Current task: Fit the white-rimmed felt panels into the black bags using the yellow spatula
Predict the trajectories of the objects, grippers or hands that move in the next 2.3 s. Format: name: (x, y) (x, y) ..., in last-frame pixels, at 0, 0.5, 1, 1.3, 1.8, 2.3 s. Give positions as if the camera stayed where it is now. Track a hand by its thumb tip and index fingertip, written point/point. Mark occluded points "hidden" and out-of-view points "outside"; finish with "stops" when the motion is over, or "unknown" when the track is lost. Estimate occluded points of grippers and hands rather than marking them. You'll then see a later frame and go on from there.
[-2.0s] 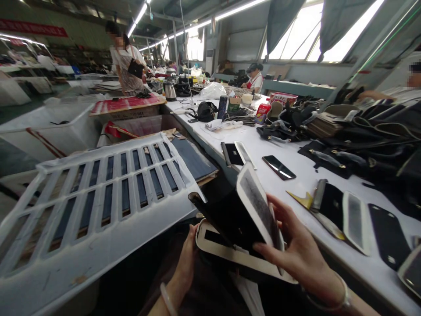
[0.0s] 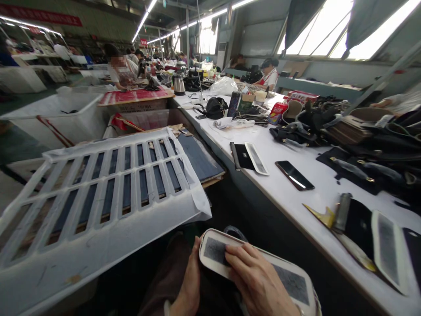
right hand: (231, 266)/(223, 269) (217, 263)/(212, 248) stops

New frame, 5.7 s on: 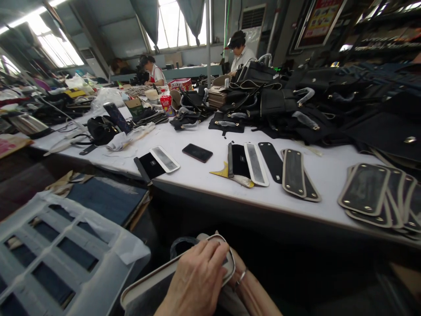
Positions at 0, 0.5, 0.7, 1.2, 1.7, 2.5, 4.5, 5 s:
white-rimmed felt panel with black flap: (181, 285) (177, 286) (174, 289) (176, 289) (187, 287) (190, 283) (178, 282) (181, 278)
black bag with cream trim: (184, 290) (183, 294) (180, 298) (182, 300) (192, 298) (193, 294) (178, 279) (179, 272)
left hand: (220, 268)/(232, 250) (225, 265)/(229, 264) (224, 265)/(226, 262) (212, 250)/(222, 242) (222, 255)/(228, 242) (218, 254)/(229, 248) (192, 254)/(202, 242) (194, 263)/(203, 245)

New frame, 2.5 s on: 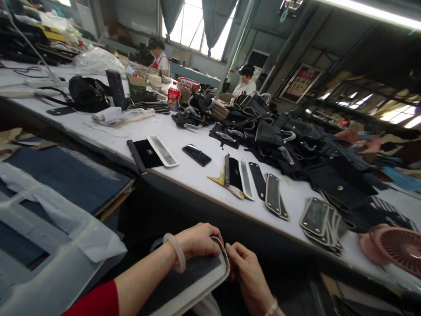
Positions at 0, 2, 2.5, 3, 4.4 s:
white-rimmed felt panel with black flap: (185, 283) (179, 280) (182, 276) (182, 280) (174, 295)
black bag with cream trim: (187, 294) (179, 277) (180, 270) (169, 285) (177, 294)
left hand: (217, 255)/(224, 250) (194, 252)/(203, 242) (194, 262)/(203, 245) (200, 266)/(205, 246) (133, 296)/(146, 281)

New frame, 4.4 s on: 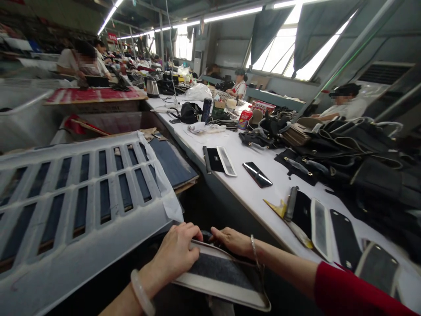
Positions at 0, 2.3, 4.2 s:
white-rimmed felt panel with black flap: (217, 272) (200, 273) (215, 275)
black bag with cream trim: (217, 276) (202, 274) (216, 278)
left hand: (192, 248)/(200, 246) (189, 222)/(187, 235) (245, 294)/(238, 304)
right hand: (209, 230)/(207, 250) (185, 243)/(182, 233) unknown

